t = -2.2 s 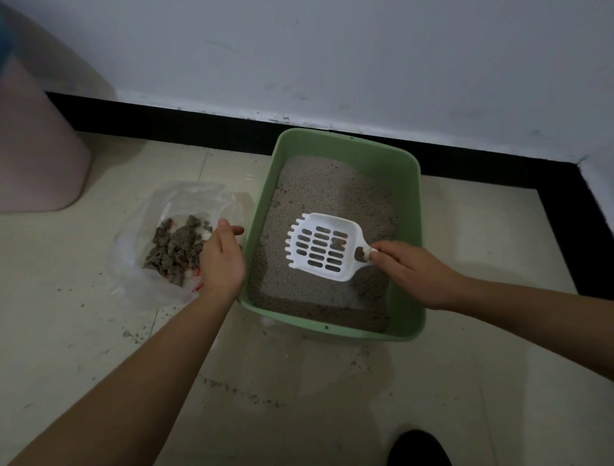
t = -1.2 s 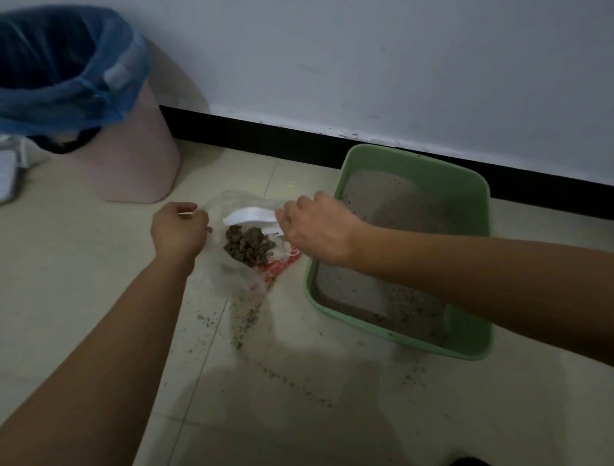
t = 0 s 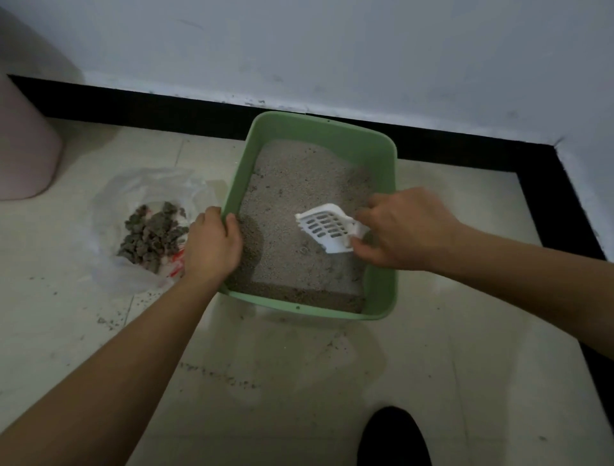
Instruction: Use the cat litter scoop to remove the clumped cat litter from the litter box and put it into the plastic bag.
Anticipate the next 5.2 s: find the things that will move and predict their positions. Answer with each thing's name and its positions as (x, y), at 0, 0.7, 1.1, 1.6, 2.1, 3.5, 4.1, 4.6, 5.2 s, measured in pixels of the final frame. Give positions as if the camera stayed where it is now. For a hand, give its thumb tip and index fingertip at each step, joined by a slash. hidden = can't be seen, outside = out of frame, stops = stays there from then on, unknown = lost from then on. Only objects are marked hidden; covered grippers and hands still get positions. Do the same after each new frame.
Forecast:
white slotted litter scoop: (331, 229) (349, 261) (347, 246) (353, 273) (324, 271) (315, 255) (312, 250) (324, 268) (293, 268)
left hand: (229, 210)/(221, 217) (222, 212)/(221, 223) (221, 211)/(222, 219) (220, 212)/(223, 213) (221, 213)/(228, 215) (191, 201)/(216, 211) stops
right hand: (344, 234)/(358, 214) (360, 257)/(374, 233) (356, 241)/(363, 217) (356, 262)/(376, 245) (331, 261)/(341, 263) (340, 238)/(342, 237) (316, 244)/(348, 217) (329, 267)/(350, 236) (302, 270)/(328, 265)

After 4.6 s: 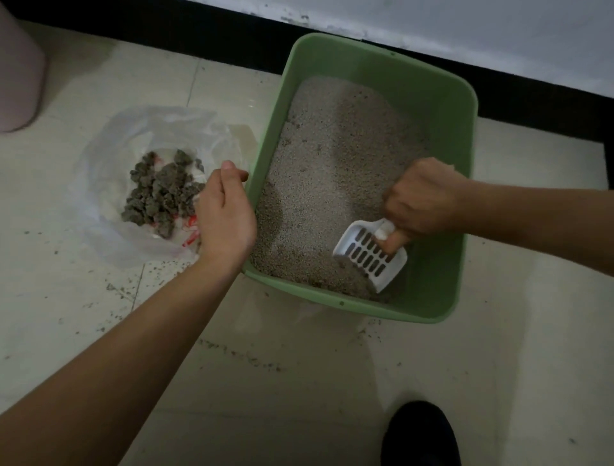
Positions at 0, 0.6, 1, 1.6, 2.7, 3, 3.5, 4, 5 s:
white slotted litter scoop: (370, 252) (332, 248) (318, 255) (320, 213) (336, 177) (316, 155) (171, 188) (180, 160) (396, 117)
translucent plastic bag with red print: (155, 185) (155, 185) (155, 185) (155, 185) (155, 185) (155, 185) (146, 195) (155, 192) (156, 189)
left hand: (222, 161)/(246, 172) (219, 160)/(247, 172) (205, 158)/(246, 175) (193, 160)/(245, 179) (191, 155)/(247, 182) (76, 79)/(104, 91) (86, 144)/(84, 133) (86, 131)/(85, 112) (265, 144)/(262, 166)
right hand: (379, 253)/(405, 215) (345, 253)/(373, 246) (328, 263)/(351, 275) (357, 228)/(382, 252) (373, 199)/(401, 228) (354, 178)/(385, 211) (188, 166)/(225, 176) (197, 144)/(248, 154) (405, 112)/(420, 121)

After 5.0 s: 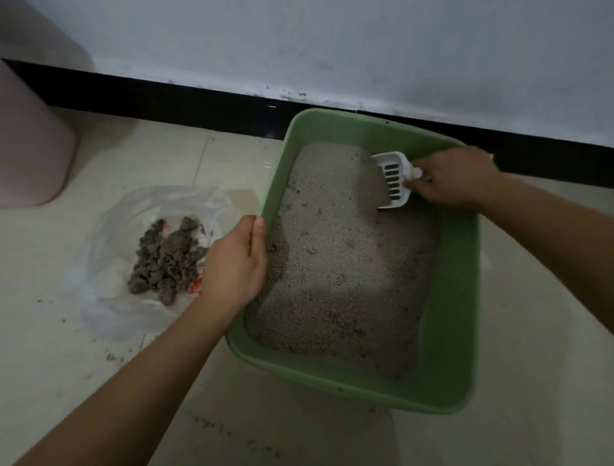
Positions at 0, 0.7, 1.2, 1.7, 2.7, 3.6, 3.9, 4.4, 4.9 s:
white slotted litter scoop: (395, 179) (342, 243) (341, 250) (355, 238) (352, 245) (151, 239) (223, 167) (346, 174) (332, 189)
translucent plastic bag with red print: (158, 259) (158, 259) (158, 259) (158, 259) (158, 259) (159, 262) (175, 263) (161, 260) (161, 260)
left hand: (260, 219)/(259, 238) (250, 215)/(251, 232) (243, 215)/(245, 231) (243, 214)/(244, 232) (241, 214)/(243, 229) (91, 230)/(82, 194) (111, 213)/(96, 179) (249, 244)/(252, 271) (247, 243)/(249, 270)
right hand: (403, 175)/(420, 181) (340, 243)/(358, 248) (382, 256)/(373, 252) (398, 248)/(384, 242) (394, 250)/(382, 242) (192, 200)/(193, 222) (252, 157)/(278, 157) (373, 169)/(381, 167) (349, 184)/(343, 177)

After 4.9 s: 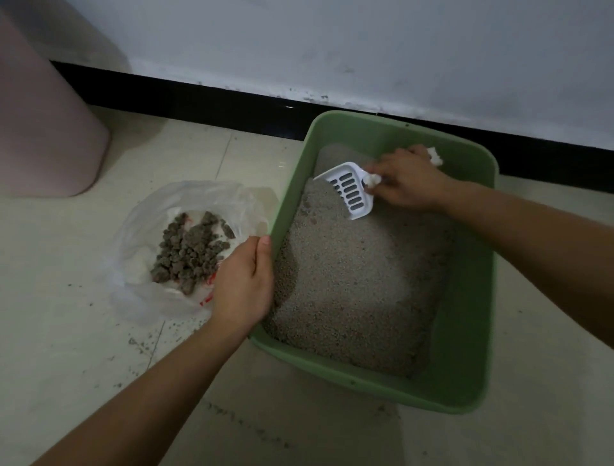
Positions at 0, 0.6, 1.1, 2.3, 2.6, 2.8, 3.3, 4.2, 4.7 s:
white slotted litter scoop: (349, 188) (337, 200) (323, 231) (377, 237) (385, 246) (388, 255) (391, 253) (162, 308) (141, 292)
translucent plastic bag with red print: (186, 250) (186, 250) (186, 250) (186, 250) (186, 250) (186, 250) (186, 250) (173, 258) (175, 259)
left hand: (266, 237)/(266, 263) (263, 235)/(263, 265) (245, 230)/(263, 244) (242, 230)/(261, 247) (240, 230)/(259, 248) (239, 231)/(259, 251) (242, 231)/(257, 246) (109, 210)/(111, 210) (98, 206)/(106, 212)
right hand: (366, 184)/(360, 178) (339, 182)/(329, 177) (318, 220)/(309, 218) (405, 195)/(389, 188) (410, 197)/(393, 191) (411, 200)/(393, 194) (411, 196)/(394, 193) (219, 202)/(229, 207) (224, 202)/(242, 209)

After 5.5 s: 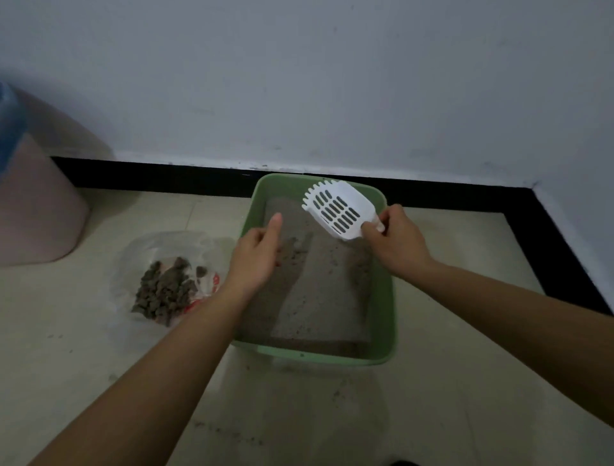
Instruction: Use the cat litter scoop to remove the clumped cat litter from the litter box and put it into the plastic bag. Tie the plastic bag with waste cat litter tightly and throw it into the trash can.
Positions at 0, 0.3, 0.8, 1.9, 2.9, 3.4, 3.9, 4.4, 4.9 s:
white slotted litter scoop: (341, 208) (373, 220) (381, 210) (377, 280) stops
translucent plastic bag with red print: (169, 288) (169, 288) (169, 288) (169, 288) (55, 246) (83, 268) (51, 247) (92, 265) (92, 265)
left hand: (283, 216)/(285, 237) (345, 217)/(348, 220) (347, 211)/(352, 216) (145, 273)/(151, 261) (8, 210)/outside (14, 247)/(46, 223) outside (80, 242)/outside (84, 287)/(83, 236)
right hand: (367, 222)/(378, 225) (389, 239)/(396, 242) (396, 240)/(393, 219) (231, 211)/(235, 205) (101, 122)/(99, 140) (152, 187)/(153, 195) (147, 156)/(143, 155) (150, 225)/(195, 178) (176, 291)/(200, 202)

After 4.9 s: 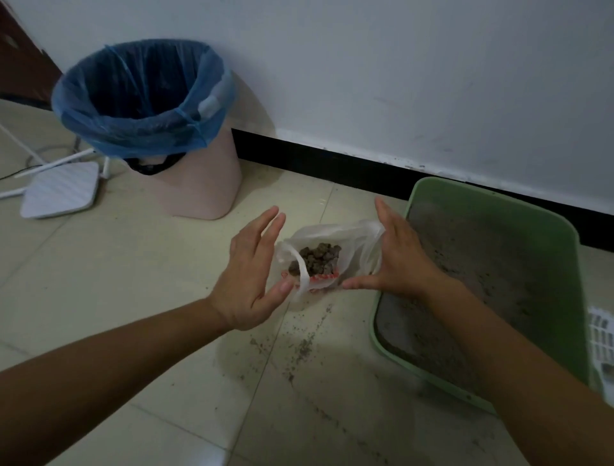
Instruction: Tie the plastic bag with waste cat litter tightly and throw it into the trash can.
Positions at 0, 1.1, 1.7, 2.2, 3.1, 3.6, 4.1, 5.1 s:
translucent plastic bag with red print: (324, 258) (313, 271) (313, 278) (311, 289) (331, 291) (327, 285) (317, 289) (310, 287)
left hand: (295, 269)/(284, 215) (282, 205)/(282, 197) (285, 222)/(280, 216) (313, 234)/(312, 237) (328, 233)/(312, 245) (291, 199)/(318, 231) (292, 198)/(294, 222) (254, 194)/(263, 224)
right hand: (344, 286)/(376, 198) (326, 224)/(334, 251) (332, 242)/(334, 264) (317, 257)/(329, 263) (321, 196)/(323, 202) (338, 196)/(336, 206) (328, 276)/(332, 265) (331, 225)/(307, 252)

